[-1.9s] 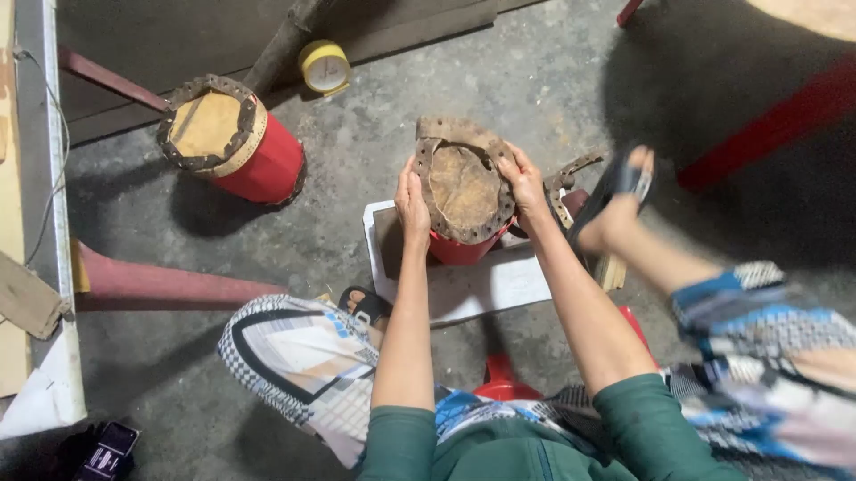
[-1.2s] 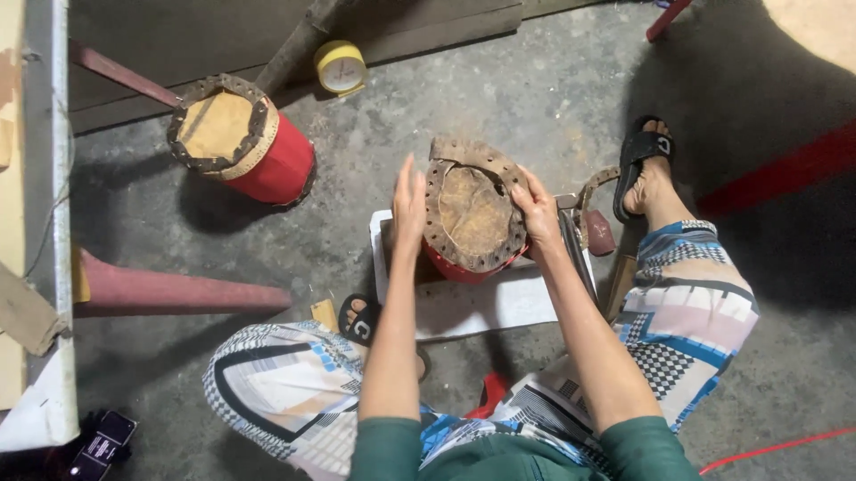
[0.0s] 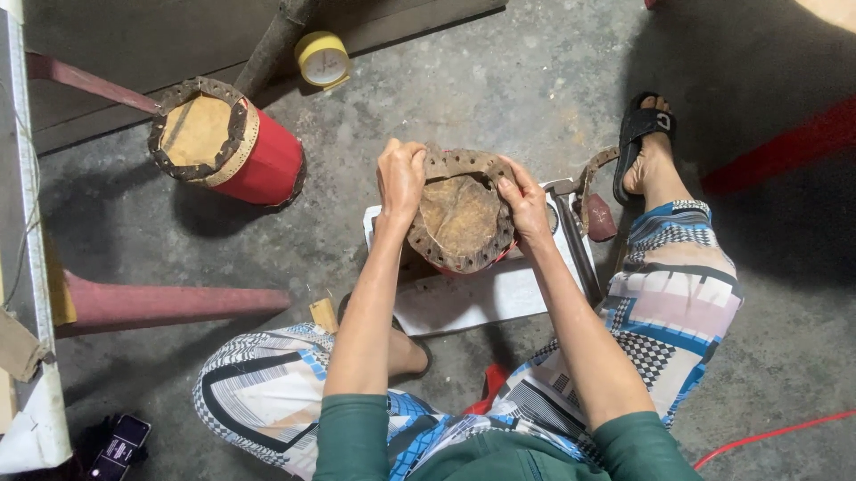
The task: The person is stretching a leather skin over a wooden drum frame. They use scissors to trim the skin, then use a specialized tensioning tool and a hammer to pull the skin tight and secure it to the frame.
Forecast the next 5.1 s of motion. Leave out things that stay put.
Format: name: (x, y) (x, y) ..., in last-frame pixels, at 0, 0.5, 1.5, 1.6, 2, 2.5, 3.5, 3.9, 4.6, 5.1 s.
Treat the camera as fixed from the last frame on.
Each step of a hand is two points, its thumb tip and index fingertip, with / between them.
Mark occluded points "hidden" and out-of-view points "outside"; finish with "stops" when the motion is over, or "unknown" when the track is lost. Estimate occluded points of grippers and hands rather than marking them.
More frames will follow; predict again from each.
left hand: (422, 154)/(426, 152) (421, 150)/(421, 150) (443, 151)/(430, 145) (443, 153)/(430, 145) (438, 158)/(438, 145) (433, 159)/(435, 147) (431, 164)/(438, 149) (435, 162)/(434, 159) (447, 267)/(445, 170) (440, 260)/(448, 176)

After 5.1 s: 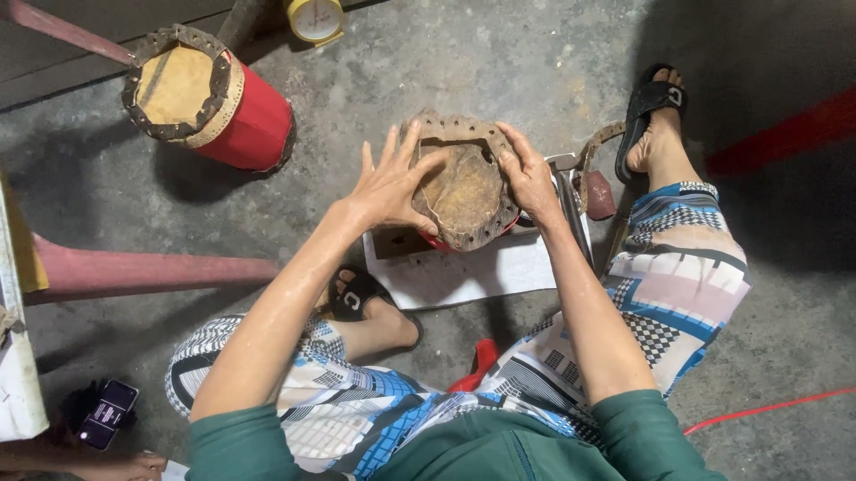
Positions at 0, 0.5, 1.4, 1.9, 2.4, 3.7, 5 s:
left hand: (438, 240)/(449, 150) (433, 230)/(424, 196) (437, 221)/(430, 217) (469, 235)/(438, 208) (450, 190)/(436, 180) (454, 189)/(419, 114) (439, 151)/(417, 121)

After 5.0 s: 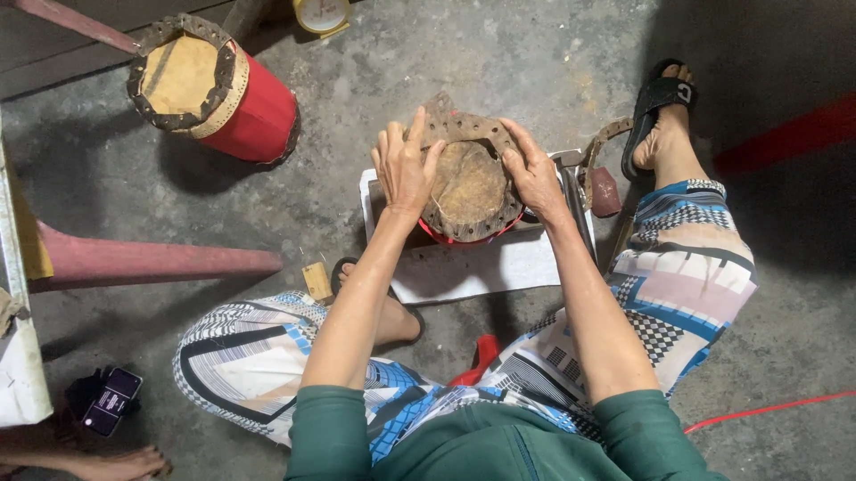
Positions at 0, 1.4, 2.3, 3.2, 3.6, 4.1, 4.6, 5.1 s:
left hand: (442, 144)/(420, 113) (431, 127)/(424, 114) (462, 151)/(456, 111) (499, 198)/(485, 138) (497, 196)/(485, 137) (489, 188)/(479, 135) stops
right hand: (506, 150)/(501, 117) (505, 148)/(501, 115) (506, 149)/(502, 117) (507, 151)/(501, 118) (507, 152)/(501, 118) (511, 148)/(501, 121) (511, 149)/(511, 119) (500, 154)/(484, 126)

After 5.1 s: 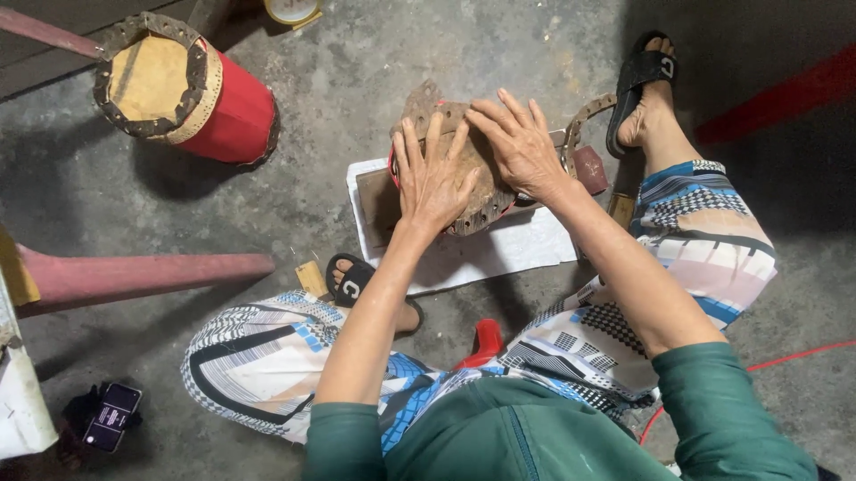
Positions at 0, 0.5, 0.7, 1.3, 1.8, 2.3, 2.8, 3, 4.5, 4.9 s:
left hand: (477, 170)/(464, 121) (419, 154)/(429, 106) (401, 153)/(424, 113) (454, 191)/(432, 116) (464, 222)/(447, 133) (461, 223)/(445, 133) (466, 222)/(439, 139) stops
right hand: (487, 140)/(469, 112) (497, 141)/(466, 114) (496, 140)/(465, 113) (496, 140)/(466, 112) (493, 138)/(468, 111) (454, 167)/(468, 110) (455, 168)/(467, 111) (455, 172)/(467, 112) (449, 182)/(464, 112) (449, 183)/(465, 110)

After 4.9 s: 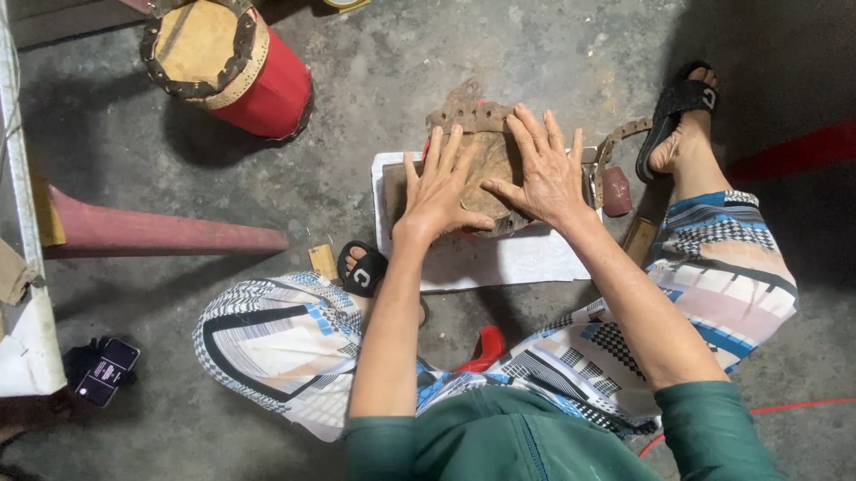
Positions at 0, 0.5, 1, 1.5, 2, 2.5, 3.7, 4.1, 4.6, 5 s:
left hand: (491, 230)/(477, 144) (491, 229)/(480, 129) (488, 228)/(505, 126) (492, 230)/(511, 125) (486, 222)/(505, 126) (492, 226)/(510, 127) (491, 221)/(511, 126) (493, 221)/(508, 130) (487, 198)/(515, 130) (488, 218)/(512, 129)
right hand: (482, 187)/(509, 117) (490, 169)/(552, 98) (495, 165)/(548, 102) (602, 154)/(625, 120) (771, 273)/(759, 250) (551, 358)/(533, 348) (512, 263)/(517, 254) (524, 270)/(531, 266) (528, 252)/(531, 242) (551, 161)/(556, 126)

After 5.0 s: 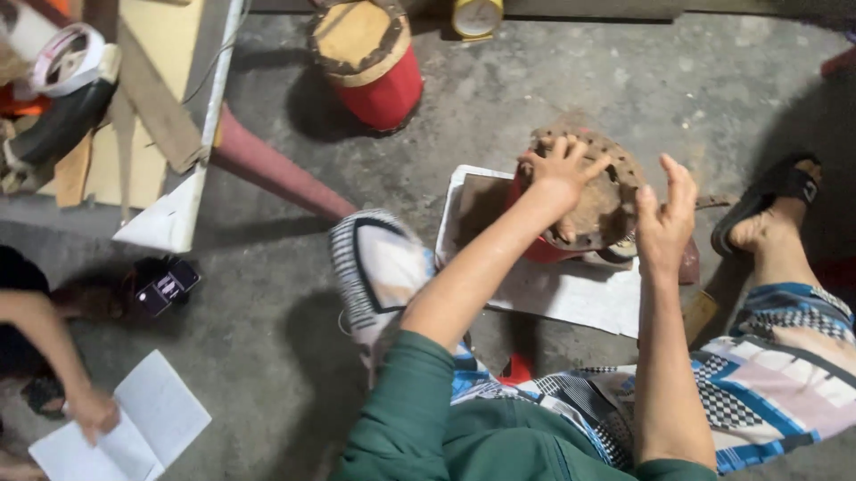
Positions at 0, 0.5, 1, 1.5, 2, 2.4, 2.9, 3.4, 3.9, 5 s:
round leather drum skin with perforated edge: (588, 191) (579, 181) (588, 188) (591, 186) (576, 178) (581, 181) (595, 186) (612, 220) (586, 182) (582, 178)
scissors with pale loop handles: hidden (361, 257) (361, 257) (361, 257) (361, 257) (354, 256) (370, 248) (441, 244) (540, 300) (742, 293)
left hand: (566, 234)/(611, 159) (599, 201)/(603, 161) (600, 199)/(605, 160) (619, 220)/(612, 154) (596, 177)/(599, 162) (596, 180)/(601, 160) (594, 191)/(605, 160) (632, 246)/(631, 206) (570, 209)/(611, 157) (561, 231)/(593, 152)
right hand: (648, 189)/(662, 158) (599, 204)/(601, 159) (529, 268)/(524, 259) (408, 248)/(401, 235) (343, 253)/(329, 233) (352, 273)/(335, 249) (373, 259)/(354, 232) (428, 246)/(434, 236) (535, 298)/(539, 287) (733, 273)/(721, 261)

